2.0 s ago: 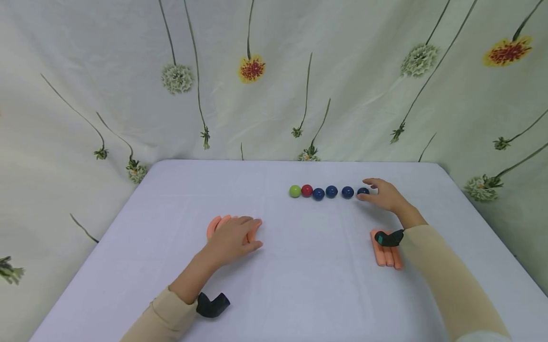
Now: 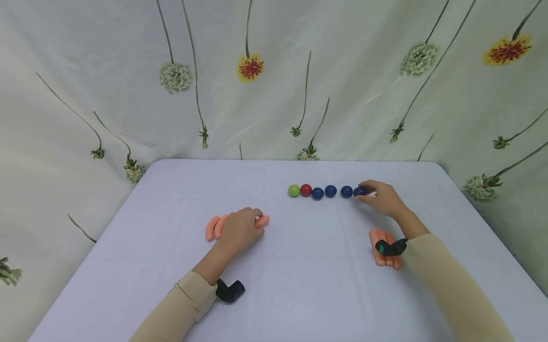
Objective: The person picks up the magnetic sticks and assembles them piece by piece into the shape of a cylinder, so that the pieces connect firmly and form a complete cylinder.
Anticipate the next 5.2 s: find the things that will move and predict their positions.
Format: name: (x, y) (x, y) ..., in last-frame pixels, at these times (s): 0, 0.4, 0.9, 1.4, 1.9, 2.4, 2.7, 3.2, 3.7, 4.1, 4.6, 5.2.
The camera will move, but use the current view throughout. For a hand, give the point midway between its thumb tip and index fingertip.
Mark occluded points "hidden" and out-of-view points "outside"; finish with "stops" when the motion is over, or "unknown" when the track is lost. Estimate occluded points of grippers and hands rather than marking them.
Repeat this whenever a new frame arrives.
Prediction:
dark blue magnetic ball: (360, 192) (356, 192) (348, 193) (337, 196) (324, 200) (315, 203) (314, 204) (314, 205) (314, 207) (316, 211) (318, 215) (317, 224)
curved peach magnetic stick: (259, 222) (264, 217) (275, 211) (283, 205) (289, 204) (292, 204) (294, 205) (296, 206) (298, 206) (302, 205) (306, 206) (309, 211)
left hand: (250, 221) (256, 215) (267, 209) (275, 204) (281, 203) (284, 205) (286, 206) (288, 207) (292, 207) (293, 205) (298, 206) (300, 211)
right hand: (346, 192) (342, 193) (334, 194) (323, 196) (310, 200) (301, 204) (301, 204) (300, 205) (302, 208) (304, 210) (306, 215) (306, 223)

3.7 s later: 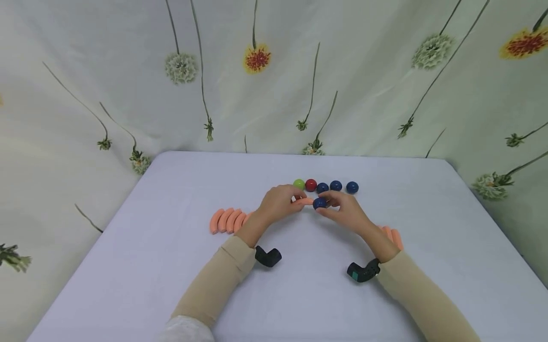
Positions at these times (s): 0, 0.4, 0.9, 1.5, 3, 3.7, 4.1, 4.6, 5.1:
dark blue magnetic ball: (319, 203) (321, 207) (322, 211) (322, 220) stops
curved peach magnetic stick: (303, 201) (307, 201) (310, 202) (313, 207) stops
curved peach magnetic stick: (247, 218) (247, 218) (247, 218) (247, 218) (247, 218) (247, 218) (258, 222) (260, 222) (270, 232)
left hand: (296, 202) (298, 201) (303, 202) (304, 207) (260, 207) (243, 213) (249, 219) (254, 213) (261, 221)
right hand: (307, 203) (309, 206) (311, 211) (310, 219) stops

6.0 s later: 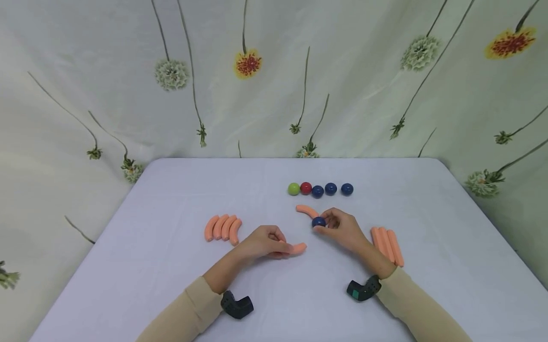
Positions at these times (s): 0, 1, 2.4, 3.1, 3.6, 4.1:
dark blue magnetic ball: (319, 222) (319, 223) (317, 223) (314, 221) (310, 224) (304, 233)
curved peach magnetic stick: (307, 209) (307, 209) (301, 212) (295, 221) (294, 228) (289, 257)
curved peach magnetic stick: (295, 250) (309, 239) (313, 241) (323, 242) stops
left hand: (278, 246) (292, 236) (298, 241) (303, 244) (292, 224) (297, 230)
right hand: (307, 223) (307, 222) (306, 222) (306, 223) (301, 226) (298, 232)

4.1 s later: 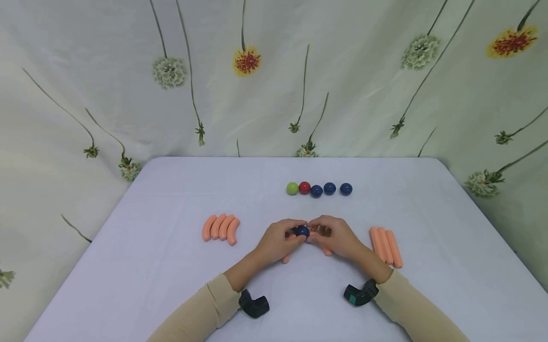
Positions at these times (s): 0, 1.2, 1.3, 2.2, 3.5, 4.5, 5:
curved peach magnetic stick: (287, 256) (293, 256) (294, 257) (299, 256) (302, 254) stops
curved peach magnetic stick: (322, 243) (317, 230) (316, 228) (314, 225) (309, 222) stops
right hand: (296, 232) (298, 228) (299, 226) (318, 206) (333, 185) (335, 189) (336, 189)

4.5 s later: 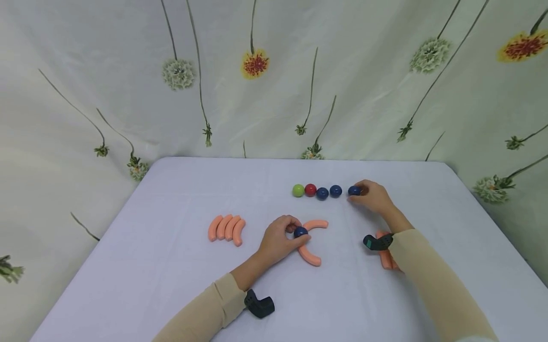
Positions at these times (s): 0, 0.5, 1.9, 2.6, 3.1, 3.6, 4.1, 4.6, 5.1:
dark blue magnetic ball: (301, 233) (300, 232) (297, 233) (297, 233) (298, 233) (301, 244) (298, 258) stops
dark blue magnetic ball: (355, 191) (356, 191) (326, 214) (326, 217) (325, 216) (321, 220) (310, 225) (308, 227) (304, 226)
curved peach magnetic stick: (308, 256) (308, 256) (312, 252) (312, 253) (314, 253) (320, 260) (319, 268) (318, 271) (317, 265)
curved peach magnetic stick: (315, 224) (315, 224) (308, 219) (308, 220) (308, 220) (306, 226) (298, 239) (293, 246) (291, 248)
right hand: (341, 192) (342, 192) (312, 214) (311, 217) (311, 218) (308, 219) (299, 225) (305, 217) (324, 190)

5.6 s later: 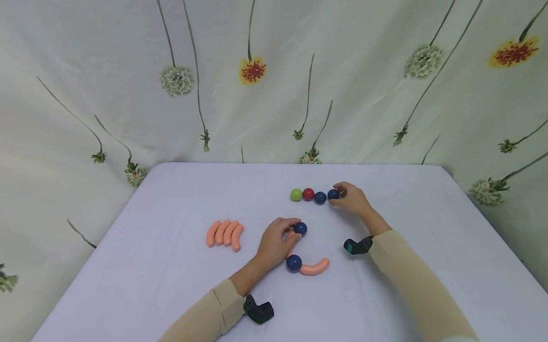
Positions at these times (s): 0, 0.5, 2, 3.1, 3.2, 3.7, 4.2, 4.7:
dark blue magnetic ball: (334, 195) (334, 195) (336, 206) (331, 243) (331, 244) (332, 249) stops
right hand: (321, 194) (322, 195) (324, 206) (317, 243) (318, 245) (318, 250) stops

